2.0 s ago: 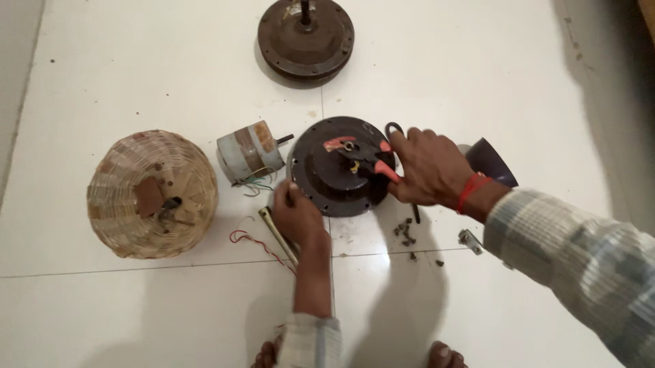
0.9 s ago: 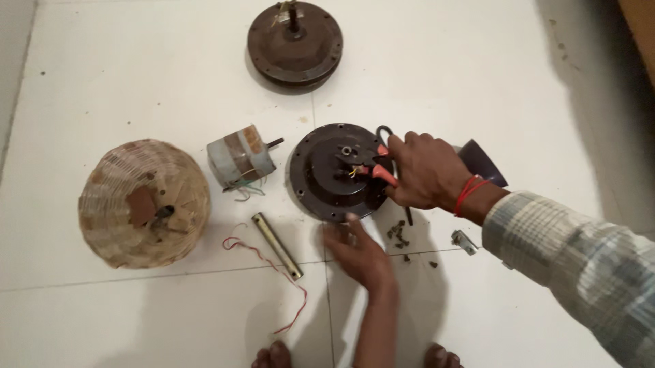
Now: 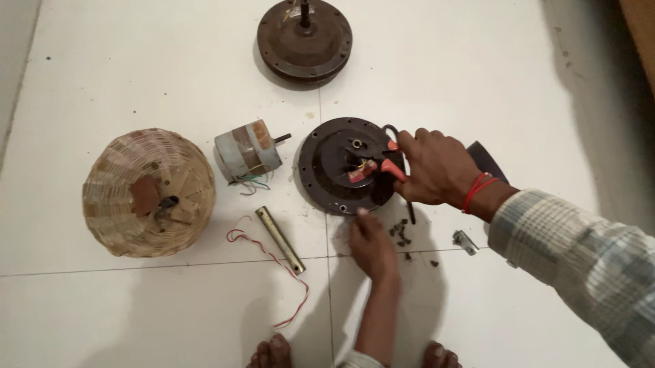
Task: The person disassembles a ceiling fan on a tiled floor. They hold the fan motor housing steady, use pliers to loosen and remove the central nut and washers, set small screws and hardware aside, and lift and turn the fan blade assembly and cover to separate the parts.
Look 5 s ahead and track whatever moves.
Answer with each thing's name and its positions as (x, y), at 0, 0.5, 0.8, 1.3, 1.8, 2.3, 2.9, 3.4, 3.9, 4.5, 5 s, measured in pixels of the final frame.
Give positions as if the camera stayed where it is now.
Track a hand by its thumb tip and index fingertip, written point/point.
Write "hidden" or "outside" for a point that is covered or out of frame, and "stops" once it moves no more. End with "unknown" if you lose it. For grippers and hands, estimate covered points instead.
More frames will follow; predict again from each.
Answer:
dark glossy fan motor housing with red label: (349, 166) (349, 164) (349, 164) (344, 161) (344, 161) (357, 159) (355, 158) (353, 171) (351, 167) (352, 169) (362, 170)
red-handled pliers: (387, 159) (388, 159) (388, 158) (382, 156) (382, 155) (395, 153) (391, 155) (392, 165) (388, 163) (392, 164) (403, 167)
left hand: (365, 211)/(377, 221) (294, 165)/(296, 176) (361, 210)/(350, 212) (281, 162)/(279, 159) (345, 208)/(339, 210) (317, 167)/(304, 166) (348, 196)/(346, 202) (337, 187)/(303, 194) (340, 202)/(337, 204) (352, 217)/(341, 216) (313, 152)/(310, 152)
right hand: (390, 183)/(406, 147) (382, 171)/(405, 144) (384, 169)/(402, 144) (375, 168)/(401, 145) (378, 173)/(397, 143) (392, 173)/(416, 149) (392, 179)/(409, 143) (396, 183)/(410, 153) (395, 188)/(409, 150) (393, 181)/(408, 154) (401, 180)/(415, 151)

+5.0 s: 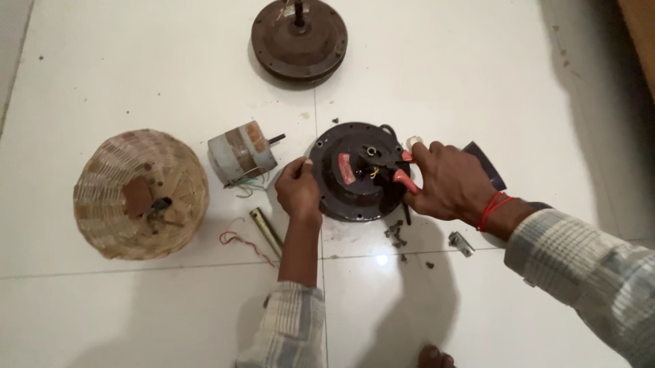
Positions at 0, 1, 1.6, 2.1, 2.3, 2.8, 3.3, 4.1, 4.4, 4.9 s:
dark glossy fan motor housing with red label: (358, 171) (353, 171) (349, 167) (345, 168) (346, 169) (352, 170) stops
red-handled pliers: (399, 168) (394, 164) (390, 164) (386, 162) (384, 163) (393, 162) (394, 162) (406, 150) (429, 156) (442, 174)
left hand: (309, 153)/(307, 152) (291, 155)/(273, 150) (330, 199)/(317, 201) (345, 205)/(319, 211) (357, 212)/(341, 214) (295, 146)/(286, 140) (360, 176)/(346, 156) (366, 166)/(357, 151) (363, 163)/(363, 140) (366, 161)/(364, 141)
right hand: (397, 181)/(412, 151) (399, 194)/(413, 158) (390, 190)/(411, 150) (390, 184)/(402, 151) (392, 190)/(406, 155) (393, 186)/(411, 156) (404, 179)/(416, 154) (419, 160)/(408, 122) (437, 174)/(433, 139) (437, 190)/(457, 172)

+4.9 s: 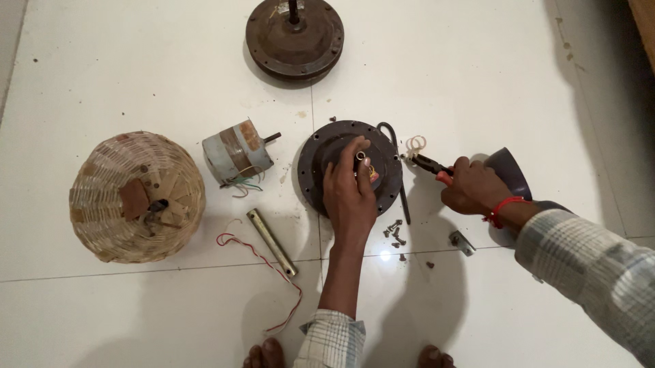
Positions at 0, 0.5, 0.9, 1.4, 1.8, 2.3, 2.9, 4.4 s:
red-handled pliers: (441, 172) (435, 180) (439, 188) (437, 201) stops
thin ring washers: (416, 145) (416, 145) (420, 167) (419, 169) (419, 169) hidden hidden (425, 161)
left hand: (364, 160)/(361, 139) (364, 162)/(362, 148) (365, 166)/(365, 148) (364, 168)/(364, 150) (369, 170)/(369, 153) (374, 170)/(374, 155) (367, 172)/(363, 154) (359, 170)/(355, 153)
right hand: (438, 187)/(458, 169) (434, 201)/(451, 171) (447, 211)/(451, 182) (441, 205)/(446, 172) (424, 189)/(419, 151) (431, 191)/(422, 173) (423, 189)/(417, 174) (419, 157)/(416, 154)

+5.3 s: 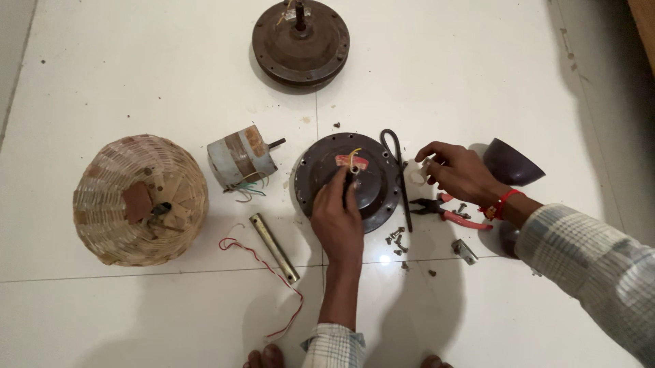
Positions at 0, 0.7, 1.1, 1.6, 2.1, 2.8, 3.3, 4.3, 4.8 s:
dark glossy fan motor housing with red label: (347, 183) (347, 184) (348, 184) (352, 187) (357, 191) (357, 193) (358, 194) (367, 200) (366, 209)
thin ring washers: (416, 175) (402, 178) hidden hidden hidden hidden hidden (424, 205) (424, 205)
left hand: (352, 185)/(343, 166) (359, 179)/(346, 166) (361, 181)/(345, 168) (362, 187)/(351, 176) (366, 192)/(361, 184) (392, 228)/(354, 162) (385, 225)/(354, 164) (388, 232)/(368, 172) (391, 235)/(369, 180)
right hand: (427, 163)/(417, 161) (415, 172)/(414, 176) (428, 179)/(425, 171) (437, 189)/(423, 175) (434, 198)/(421, 179) (408, 174)/(401, 176) (410, 174)/(403, 179) (397, 152)/(395, 168) (398, 162)/(398, 181)

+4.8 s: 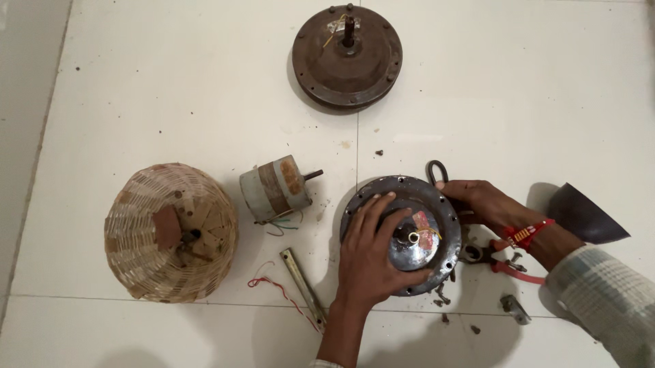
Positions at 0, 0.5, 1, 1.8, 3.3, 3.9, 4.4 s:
dark glossy fan motor housing with red label: (400, 235) (397, 238) (401, 246) (405, 243) (381, 284) (394, 268) (393, 265)
left hand: (427, 271)/(408, 211) (425, 275)/(406, 218) (434, 279)/(410, 228) (432, 283)/(406, 233) (351, 231)/(394, 204) (369, 242)/(410, 220) (374, 245)/(414, 226)
right hand: (439, 185)/(435, 203) (434, 188)/(429, 205) (422, 191)/(422, 197) (439, 199)/(439, 209) (427, 272)/(428, 199) (452, 198)/(421, 189) (449, 193)/(418, 199)

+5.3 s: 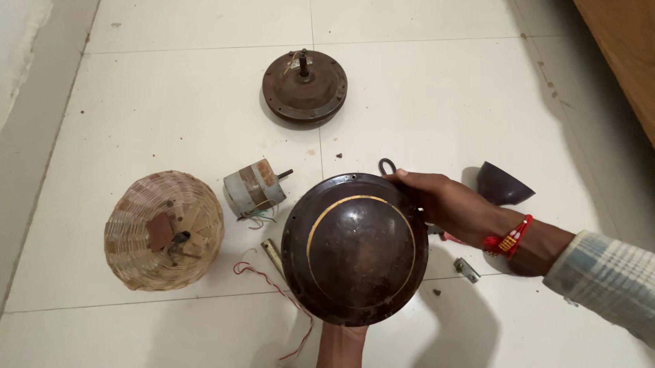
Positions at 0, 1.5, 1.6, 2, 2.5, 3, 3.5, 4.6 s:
dark glossy fan motor housing with red label: (354, 249) (351, 229) (351, 233) (347, 237) (348, 234) stops
left hand: (330, 230)/(363, 213) (353, 219)/(357, 214) (355, 227)/(358, 223) (353, 236)/(355, 232) (359, 229)/(360, 220) (345, 216)/(308, 205) (366, 216)/(306, 206) (367, 214)/(323, 213)
right hand: (402, 172)/(380, 189) (383, 192)/(374, 218) (386, 203)/(373, 225) (381, 212)/(374, 232) (368, 202)/(374, 218) (359, 214)/(376, 228) (363, 221)/(401, 202) (365, 224)/(391, 203)

